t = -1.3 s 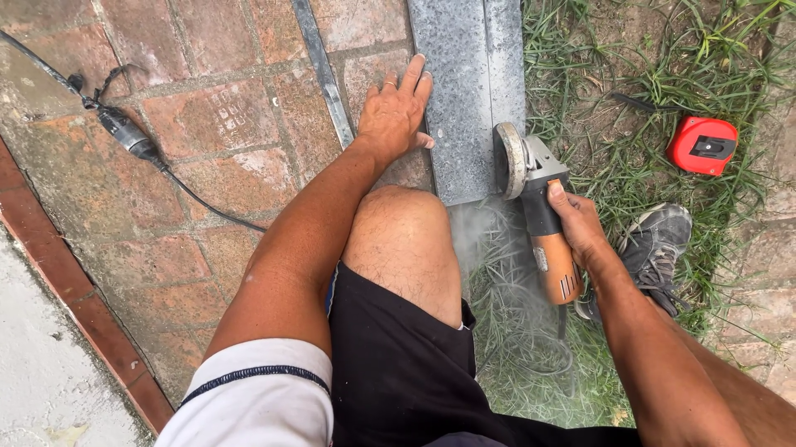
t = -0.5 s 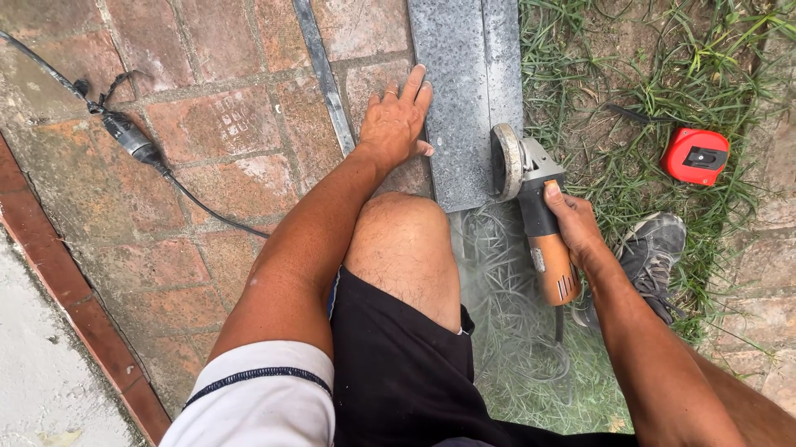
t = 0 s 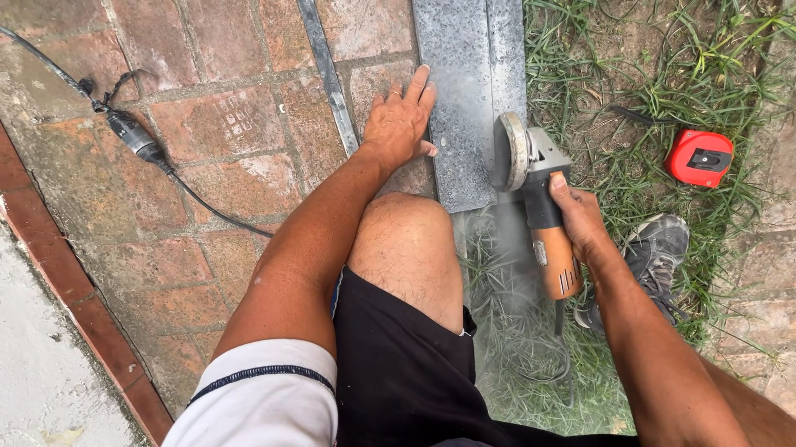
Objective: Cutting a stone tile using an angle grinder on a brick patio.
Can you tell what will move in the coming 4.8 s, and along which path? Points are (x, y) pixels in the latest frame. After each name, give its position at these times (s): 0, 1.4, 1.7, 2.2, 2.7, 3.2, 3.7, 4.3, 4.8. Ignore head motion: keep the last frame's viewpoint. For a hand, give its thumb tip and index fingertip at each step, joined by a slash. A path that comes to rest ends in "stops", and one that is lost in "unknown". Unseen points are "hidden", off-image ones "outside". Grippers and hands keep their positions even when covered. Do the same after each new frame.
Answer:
orange and black angle grinder: (542, 204) (544, 187) (545, 178) (544, 171) (543, 169) (541, 173) (541, 164) stops
right hand: (554, 179)/(540, 202) (545, 155)/(538, 186) (550, 145)/(542, 176) (548, 139)/(538, 170) (546, 137)/(537, 169) (541, 141)/(533, 174) (544, 129)/(536, 164) stops

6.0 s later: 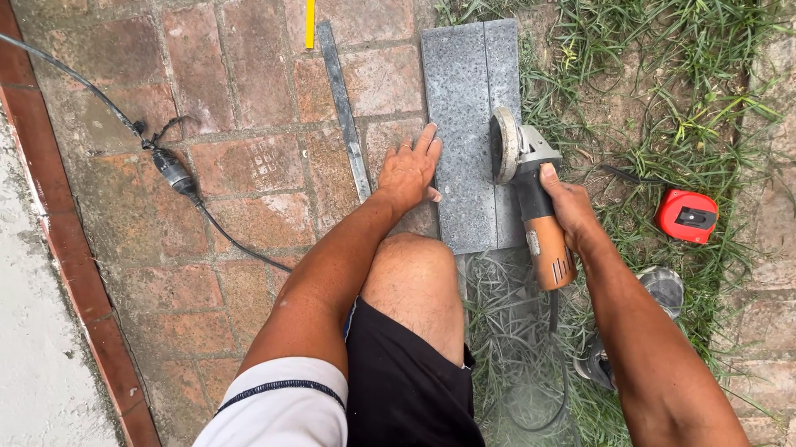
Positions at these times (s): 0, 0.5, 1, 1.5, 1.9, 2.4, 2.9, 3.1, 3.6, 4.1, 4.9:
orange and black angle grinder: (535, 197) (535, 191) (533, 190) (532, 173) (535, 180) (536, 237) (536, 192) (537, 177) (538, 192) (533, 174) (532, 186)
right hand: (540, 166)/(532, 196) (537, 161)/(530, 188) (532, 159)/(529, 185) (529, 140)/(525, 171) (537, 149)/(531, 179) (537, 208)/(532, 233) (538, 162)/(533, 191) (537, 145)/(534, 178) (539, 159)/(536, 192) (534, 139)/(532, 176) (532, 156)/(531, 189)

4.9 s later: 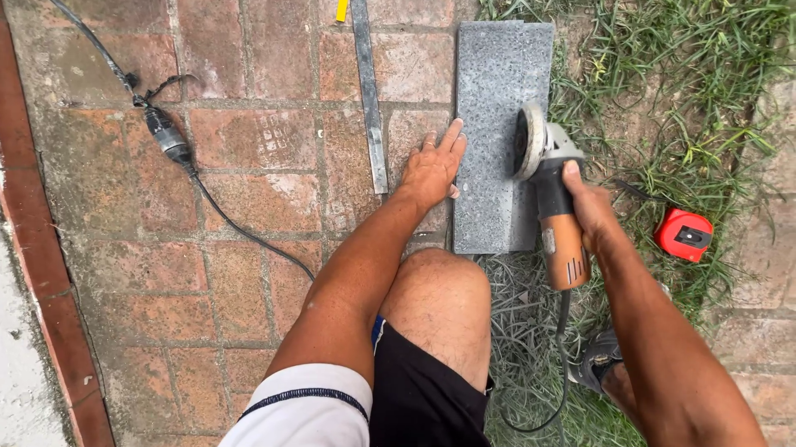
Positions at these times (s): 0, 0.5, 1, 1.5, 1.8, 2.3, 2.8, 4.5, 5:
orange and black angle grinder: (553, 195) (551, 332) (595, 276) (627, 195) (491, 98) (291, 145) (315, 163) (324, 171) (324, 171)
left hand: (451, 198)/(459, 141) (453, 198)/(461, 141) (458, 204)/(454, 164) (626, 309)/(583, 248) (517, 155)/(495, 143) (336, 175)/(313, 166) (350, 196)/(327, 186) (337, 197)/(331, 187) (464, 151)/(439, 137)
right hand: (559, 165)/(550, 198) (561, 301)/(547, 318) (636, 263)/(594, 263) (641, 183)/(601, 181) (555, 115)/(509, 123) (544, 261)/(555, 247) (655, 267)/(679, 249) (689, 303)/(711, 294) unknown

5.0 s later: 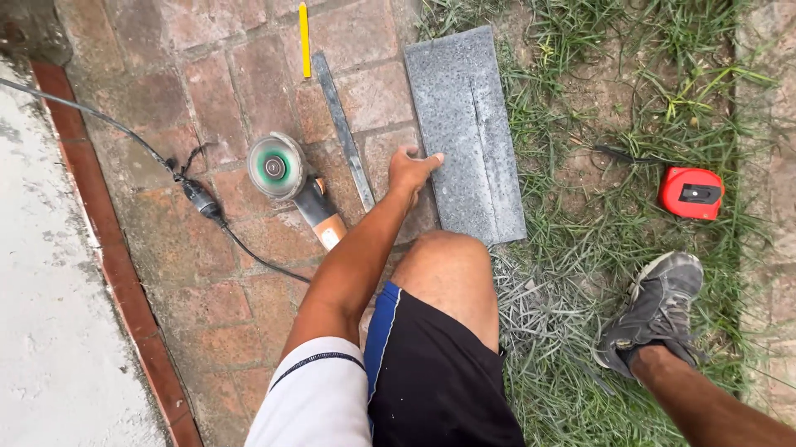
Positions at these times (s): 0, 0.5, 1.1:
left hand: (438, 157)/(416, 149) (449, 162)/(435, 153) (677, 272)/(622, 222)

